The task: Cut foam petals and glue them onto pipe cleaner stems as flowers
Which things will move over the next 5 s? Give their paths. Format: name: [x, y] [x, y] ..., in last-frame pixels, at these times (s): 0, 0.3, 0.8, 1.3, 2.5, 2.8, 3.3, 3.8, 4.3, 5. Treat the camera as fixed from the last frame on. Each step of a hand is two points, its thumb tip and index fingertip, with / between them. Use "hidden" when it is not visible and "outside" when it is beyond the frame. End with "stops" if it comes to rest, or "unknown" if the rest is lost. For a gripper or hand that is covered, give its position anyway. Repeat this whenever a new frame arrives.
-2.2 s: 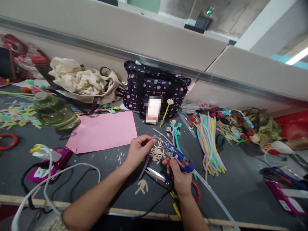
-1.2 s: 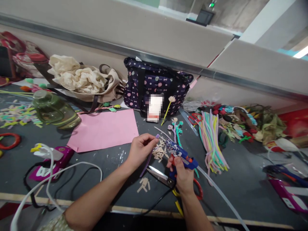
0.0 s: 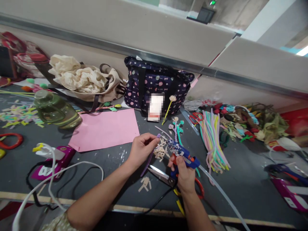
blue hot glue gun: [182, 154] [182, 154] [181, 153] [176, 145] [189, 148] [187, 150] [185, 149] [185, 149] [184, 149] [189, 147]
purple pipe cleaner stem: [150, 157] [150, 157] [150, 156] [143, 158] [151, 157] [152, 157] hidden hidden hidden [147, 157]
small cream foam petal: hidden hidden hidden hidden hidden hidden [167, 154] [166, 154] [166, 153] [163, 138]
left hand: [159, 139]/[159, 143] [159, 140]/[160, 144] [158, 138]/[158, 142] [158, 138]/[158, 141] [164, 150]/[164, 155] [163, 153]/[165, 158] [163, 155]/[165, 160] [163, 155]/[165, 161] [164, 155]/[166, 160] [162, 143]/[160, 145]
right hand: [177, 157]/[171, 162] [176, 157]/[171, 162] [175, 155]/[170, 160] [169, 149]/[170, 149] [175, 149]/[177, 147] [173, 152]/[174, 149] [173, 152]/[173, 148] [173, 152]/[173, 148] [173, 152]/[172, 147] [178, 149]/[176, 149]

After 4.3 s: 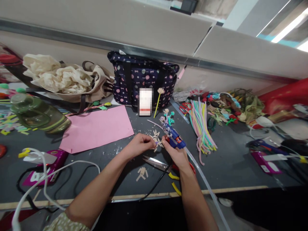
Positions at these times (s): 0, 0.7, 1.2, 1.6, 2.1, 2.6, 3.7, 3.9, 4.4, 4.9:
blue hot glue gun: [174, 137] [178, 135] [169, 141] stops
small cream foam petal: [157, 143] [153, 129] [148, 125] stops
left hand: [155, 144]/[158, 149] [153, 134]/[151, 136] [148, 130]/[149, 132] stops
right hand: [164, 141]/[164, 137] [168, 137]/[167, 138] [160, 146]/[159, 148] [161, 146]/[160, 148] [160, 146]/[160, 149] stops

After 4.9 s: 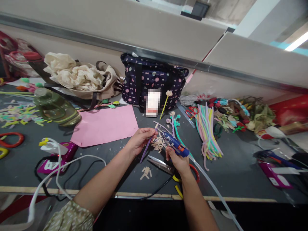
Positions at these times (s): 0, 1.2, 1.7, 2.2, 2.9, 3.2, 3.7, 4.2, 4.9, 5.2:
blue hot glue gun: [176, 144] [167, 138] hidden hidden [184, 138] [183, 138] [185, 139] [187, 140] [188, 140] [190, 119]
small cream foam petal: [156, 126] [151, 120] [151, 121] [152, 121] [163, 132] [164, 134] [167, 138] [167, 140] [167, 140] [154, 121]
small cream foam petal: hidden hidden hidden hidden hidden hidden hidden [169, 142] [169, 141] [155, 121]
left hand: [157, 131]/[157, 133] [151, 125]/[152, 128] [151, 126]/[152, 128] [152, 126]/[153, 128] [161, 134]/[161, 140] [162, 136]/[162, 142] [163, 139]/[163, 145] [164, 141]/[163, 146] [164, 141]/[164, 146] [153, 127]/[155, 130]
right hand: [166, 147]/[167, 151] [162, 146]/[164, 141] unknown

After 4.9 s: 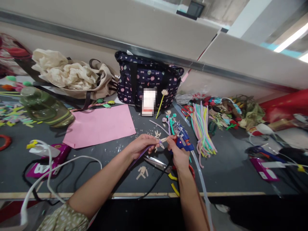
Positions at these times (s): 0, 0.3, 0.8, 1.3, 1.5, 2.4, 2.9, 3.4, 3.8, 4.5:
blue hot glue gun: [183, 139] [184, 118] [174, 104] [165, 129] [167, 131] [173, 130] [168, 130] [170, 131] [160, 136] [161, 136]
purple pipe cleaner stem: [144, 151] [139, 143] [137, 139] [138, 144] [138, 144] [141, 139] [142, 155] [141, 146] [136, 142] [135, 143]
small cream foam petal: [163, 139] [149, 120] [143, 118] [146, 120] [148, 122] [151, 123] [155, 129] [154, 126] [143, 119] [145, 119]
small cream foam petal: [165, 140] [151, 121] [145, 119] [147, 120] [150, 122] [153, 125] [156, 129] [155, 127] [145, 119] [146, 120]
left hand: [160, 140]/[159, 145] [149, 127]/[150, 129] [144, 124]/[144, 125] [146, 125]/[145, 127] [147, 126]/[147, 129] [151, 129]/[148, 128] [154, 133]/[153, 138] [153, 132]/[152, 132] [144, 124]/[143, 125] [146, 125]/[145, 126]
right hand: [169, 139]/[171, 138] [175, 120]/[173, 123] [167, 100]/[168, 105] [157, 132]/[153, 136] [158, 133]/[156, 135] [165, 130]/[162, 133] [156, 133]/[158, 131] [160, 132]/[158, 133] [153, 140]/[151, 142] [153, 139]/[152, 143]

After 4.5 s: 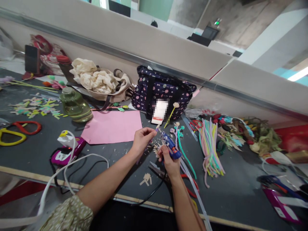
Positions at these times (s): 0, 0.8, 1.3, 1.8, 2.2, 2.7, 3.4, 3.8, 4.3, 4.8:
blue hot glue gun: [170, 145] [169, 145] [169, 145] [177, 142] [173, 141] [168, 141] [167, 142] [167, 142] [172, 141] [181, 141]
purple pipe cleaner stem: [145, 148] [145, 147] [145, 148] [146, 147] [146, 147] [146, 147] [147, 147] [146, 147] [146, 149] [146, 156]
small cream foam petal: [157, 126] [158, 126] [157, 126] [156, 125] [156, 126] [157, 126] [158, 127] [158, 127] [159, 129] [165, 140]
small cream foam petal: [158, 127] [159, 127] [158, 127] [157, 126] [157, 127] [158, 127] [159, 128] [159, 128] [160, 129] [166, 141]
left hand: [157, 132]/[156, 133] [157, 132]/[156, 133] [157, 132]/[156, 133] [156, 131]/[154, 132] [156, 131]/[155, 133] [157, 132]/[155, 133] [158, 133]/[156, 134] [158, 133]/[156, 134] [159, 134]/[157, 135] [164, 144]/[162, 145]
right hand: [162, 147]/[160, 151] [161, 147]/[160, 155] [160, 147]/[160, 155] [169, 141]/[169, 143] [165, 146]/[166, 146] [163, 148]/[166, 145] [163, 150]/[165, 146] [163, 149]/[165, 145] [165, 146]/[167, 143] [171, 143]/[173, 142]

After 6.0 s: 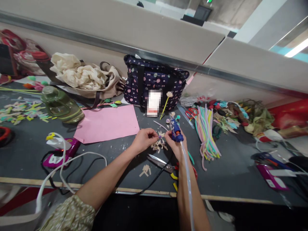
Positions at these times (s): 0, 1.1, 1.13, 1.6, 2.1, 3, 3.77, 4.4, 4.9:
blue hot glue gun: [176, 130] [178, 131] [178, 131] [170, 135] [168, 134] [168, 135] [168, 135] [167, 133] [163, 134]
purple pipe cleaner stem: [144, 148] [145, 143] [145, 143] [145, 141] stops
small cream foam petal: [160, 134] [153, 120] [153, 120] [151, 119] [151, 120] [152, 120] [152, 119] [150, 118] [150, 118]
small cream foam petal: [161, 135] [155, 121] [155, 121] [152, 120] [153, 120] [153, 120] [153, 120] [151, 119] [151, 118]
small cream foam petal: [163, 135] [154, 119] [154, 119] [153, 118] [153, 118] [153, 118] [154, 118] [151, 117] [151, 117]
left hand: [158, 138]/[159, 140] [153, 127]/[152, 128] [153, 127]/[152, 128] [152, 126]/[151, 127] [152, 126]/[151, 126] [152, 126]/[151, 126] [152, 126]/[151, 126] [151, 124]/[149, 125] [150, 124]/[149, 124]
right hand: [166, 135]/[169, 132] [172, 133]/[166, 137] [172, 134]/[166, 137] [164, 138]/[160, 142] [163, 138]/[161, 143] [160, 139]/[163, 149] [161, 139]/[165, 150] [162, 139]/[164, 138] [162, 141]/[164, 136]

